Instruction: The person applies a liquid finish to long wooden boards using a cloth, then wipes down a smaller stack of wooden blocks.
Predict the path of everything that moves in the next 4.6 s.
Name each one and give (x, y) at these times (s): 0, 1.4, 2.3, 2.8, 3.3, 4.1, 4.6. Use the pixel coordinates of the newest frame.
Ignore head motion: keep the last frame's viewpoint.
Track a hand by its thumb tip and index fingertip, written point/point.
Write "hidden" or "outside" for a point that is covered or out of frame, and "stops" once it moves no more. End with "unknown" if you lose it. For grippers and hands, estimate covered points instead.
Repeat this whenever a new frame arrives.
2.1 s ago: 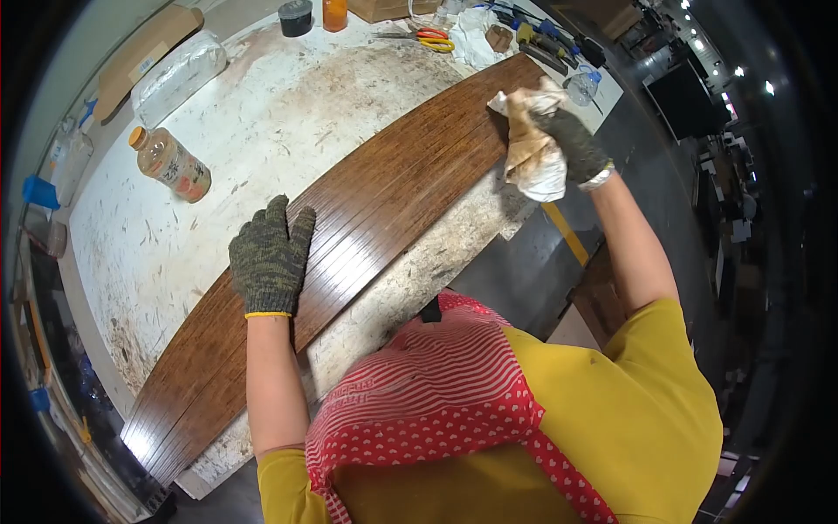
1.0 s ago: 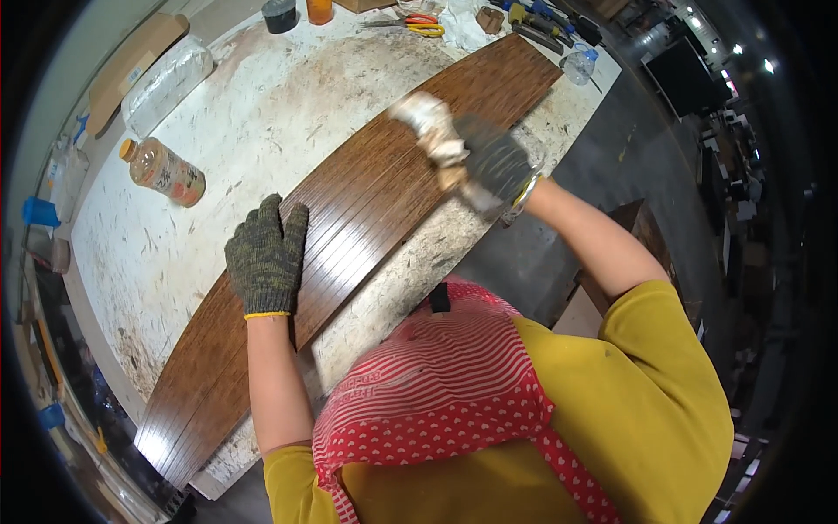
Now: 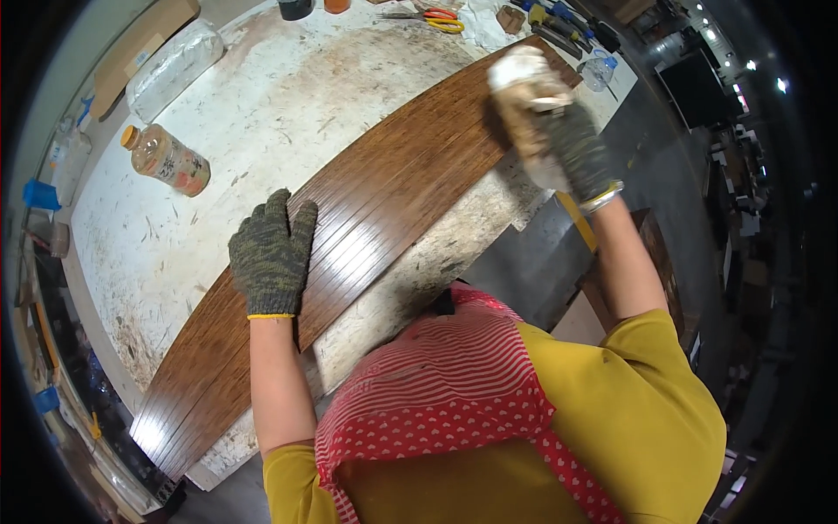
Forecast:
stained white cloth: (524, 98) (438, 172) (522, 103) (505, 95) (484, 126) (287, 229) (252, 218)
bundle of long brown wooden slats: (364, 216) (402, 178) (392, 186) (375, 203) (354, 233) (340, 234) (340, 234)
left hand: (310, 207)/(279, 197) (297, 213)/(273, 202) (289, 212)/(269, 207) (302, 209)/(276, 200) (305, 205)/(282, 195) (222, 226)/(238, 192) (159, 191)/(125, 179)
right hand: (511, 127)/(497, 106) (457, 181)/(447, 164) (520, 94)/(517, 74) (521, 105)/(523, 94) (461, 147)/(442, 158) (295, 152)/(268, 146) (260, 212)/(246, 163)

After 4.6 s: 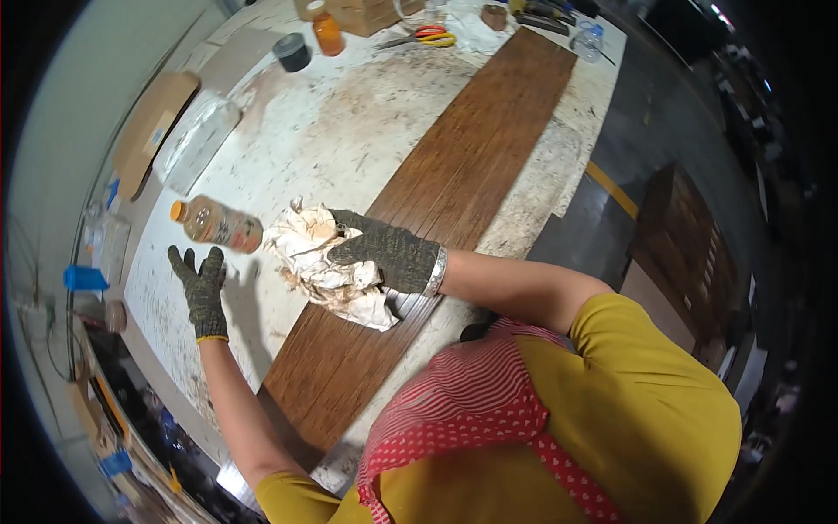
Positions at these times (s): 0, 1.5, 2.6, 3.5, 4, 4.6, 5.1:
stained white cloth: (321, 262) (375, 271) (381, 267) (520, 180) (408, 186) (425, 169) (498, 88)
plastic bottle with orange cap and label: (220, 225) (304, 247) (275, 260) (223, 215) stops
bundle of long brown wooden slats: (412, 236) (412, 236) (412, 236) (412, 236) (383, 290) (376, 295) (378, 295)
left hand: (214, 255)/(176, 250) (279, 252)/(285, 207) (261, 274)/(269, 222) (230, 220)/(202, 221) (338, 304)/(304, 289) stops
right hand: (329, 256)/(301, 215) (379, 253)/(357, 204) (412, 256)/(381, 208) (574, 193)/(549, 163) (438, 211)/(431, 195) (445, 189)/(446, 188) (481, 140)/(480, 132)

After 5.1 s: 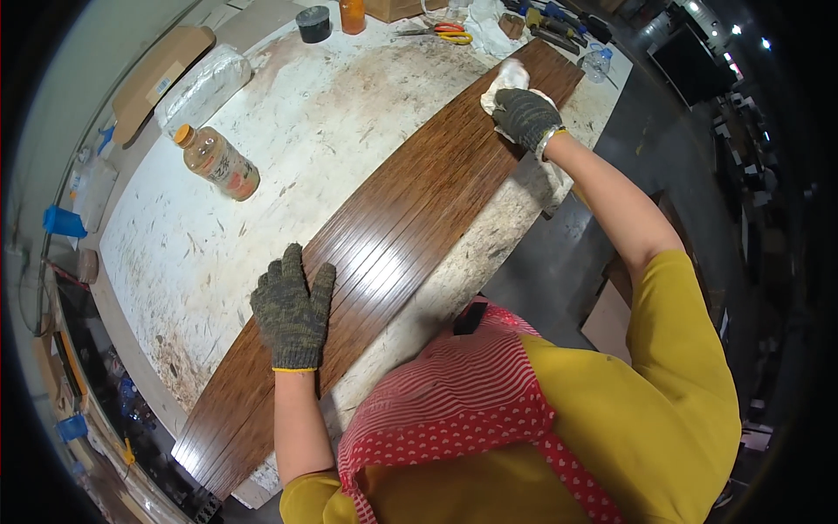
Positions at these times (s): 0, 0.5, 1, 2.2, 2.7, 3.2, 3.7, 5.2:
stained white cloth: (508, 86) (516, 117) (499, 127) (417, 203) (419, 181) (432, 166) (350, 262) (443, 175)
bundle of long brown wooden slats: (380, 246) (385, 233) (393, 227) (395, 240) (347, 287) (340, 295) (349, 279) (362, 277)
left hand: (323, 268)/(289, 251) (323, 272)/(291, 252) (320, 273)/(288, 253) (308, 268)/(283, 253) (279, 302)/(259, 289) (280, 296)/(260, 284) (278, 292)/(257, 280) (277, 300)/(257, 289)
right hand: (485, 131)/(485, 125) (496, 160)/(498, 146) (503, 141)/(497, 130) (442, 224)/(441, 208) (417, 219)/(421, 214) (412, 225)/(413, 214) (343, 314)/(338, 303) (434, 216)/(436, 206)

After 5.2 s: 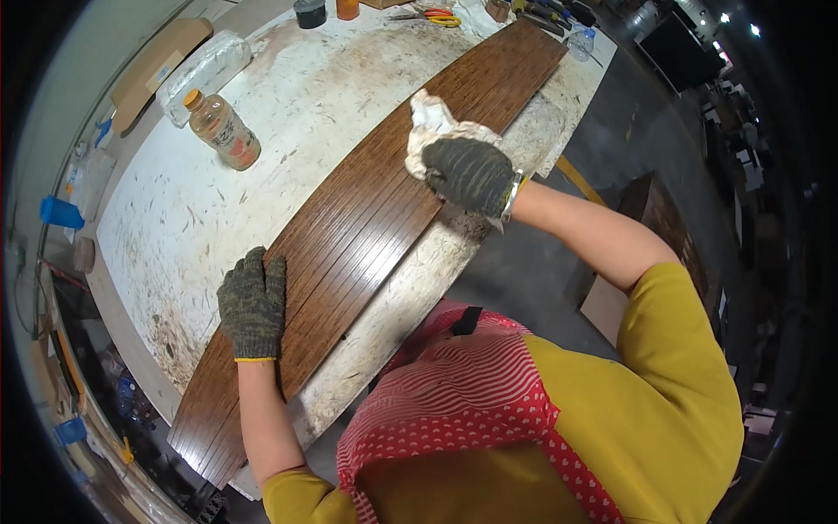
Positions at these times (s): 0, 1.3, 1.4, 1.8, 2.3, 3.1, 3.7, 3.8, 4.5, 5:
stained white cloth: (439, 134) (443, 127) (454, 111) (247, 322) (272, 286) (259, 290) (315, 244) (270, 294) (250, 301) (237, 317)
bundle of long brown wooden slats: (364, 229) (318, 268) (319, 268) (300, 300) (289, 320) (278, 330) (277, 334) (280, 336) (278, 339) (280, 332)
left hand: (278, 261)/(257, 254) (212, 350)/(201, 344) (200, 364)/(192, 360) (186, 408)/(181, 397) (191, 396)/(184, 385) (195, 373)/(185, 364) stops
right hand: (432, 171)/(433, 164) (441, 179)/(431, 162) (452, 157)/(446, 141) (271, 353)/(260, 341) (281, 323)/(277, 310) (259, 343)/(259, 329) (313, 285)/(317, 270) (283, 341)/(284, 331) (282, 350)/(285, 342) (258, 366)/(263, 364)

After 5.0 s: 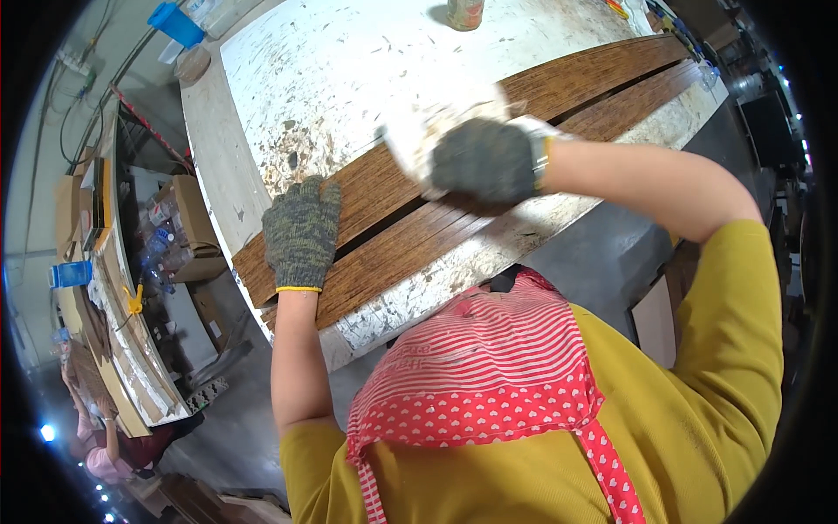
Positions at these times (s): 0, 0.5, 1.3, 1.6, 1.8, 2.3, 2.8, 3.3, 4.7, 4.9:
stained white cloth: (445, 128) (436, 134) (530, 99) (499, 112) (488, 123) (575, 95) (338, 198) (385, 159) (374, 180) (362, 188)
bundle of long brown wooden slats: (465, 170) (466, 168) (474, 161) (475, 162) (481, 159) (457, 177) (445, 182) stops
left hand: (331, 191)/(313, 182) (329, 188)/(311, 184) (330, 187)/(312, 182) (328, 190)/(311, 184) (324, 189)/(306, 182) (243, 260)/(251, 242) (255, 250)/(252, 237) (262, 241)/(248, 230) (266, 254)/(254, 242) (265, 255)/(255, 242)
right hand: (439, 190)/(442, 191) (428, 184)/(433, 187) (501, 142)/(501, 140) (471, 165)/(472, 156) (449, 177)/(453, 172) (579, 116)/(575, 103) (381, 241)/(373, 235) (392, 217)/(380, 212) (373, 240)/(365, 233) (376, 243)/(365, 233)

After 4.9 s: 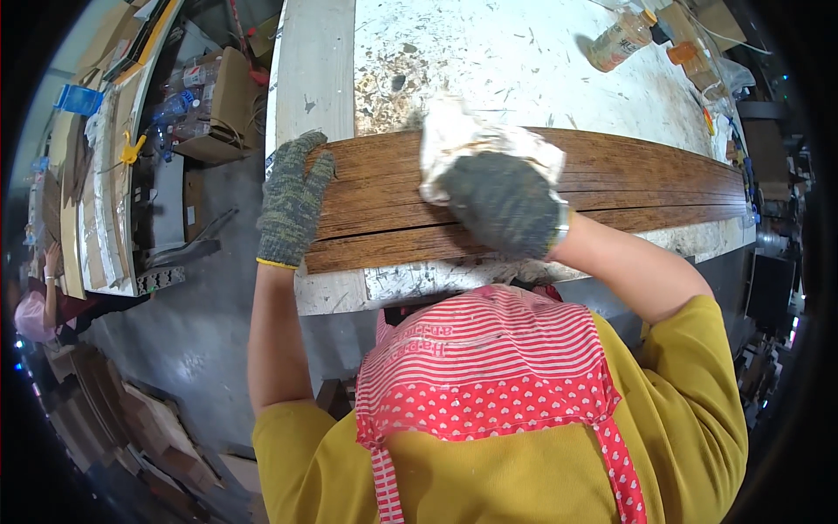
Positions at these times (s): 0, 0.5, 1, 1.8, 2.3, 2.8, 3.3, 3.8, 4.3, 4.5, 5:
stained white cloth: (478, 147) (504, 144) (381, 142) (354, 149) (313, 141) (347, 151) (357, 120) (301, 147) (308, 145) (298, 149) (314, 154)
bundle of long brown wooden slats: (550, 186) (544, 186) (514, 181) (511, 180) (508, 185) (511, 184) (518, 180) (521, 184) (514, 184) stops
left hand: (327, 158)/(319, 139) (287, 152)/(309, 138) (308, 153)/(314, 139) (321, 153)/(322, 130) (315, 159)/(314, 137) (317, 149)/(317, 128) (306, 146)/(310, 129) (311, 156)/(314, 144) (327, 166)/(310, 142) (322, 157)/(321, 140) (307, 151)/(306, 137)
right hand: (463, 205)/(456, 190) (473, 198)/(470, 192) (361, 204)/(345, 197) (336, 205)/(319, 197) (315, 177)/(312, 172) (298, 141)/(303, 139) (376, 69)/(359, 62) (304, 186)/(287, 169) (300, 153)/(303, 153) (307, 184)/(301, 182) (289, 152)/(293, 147)

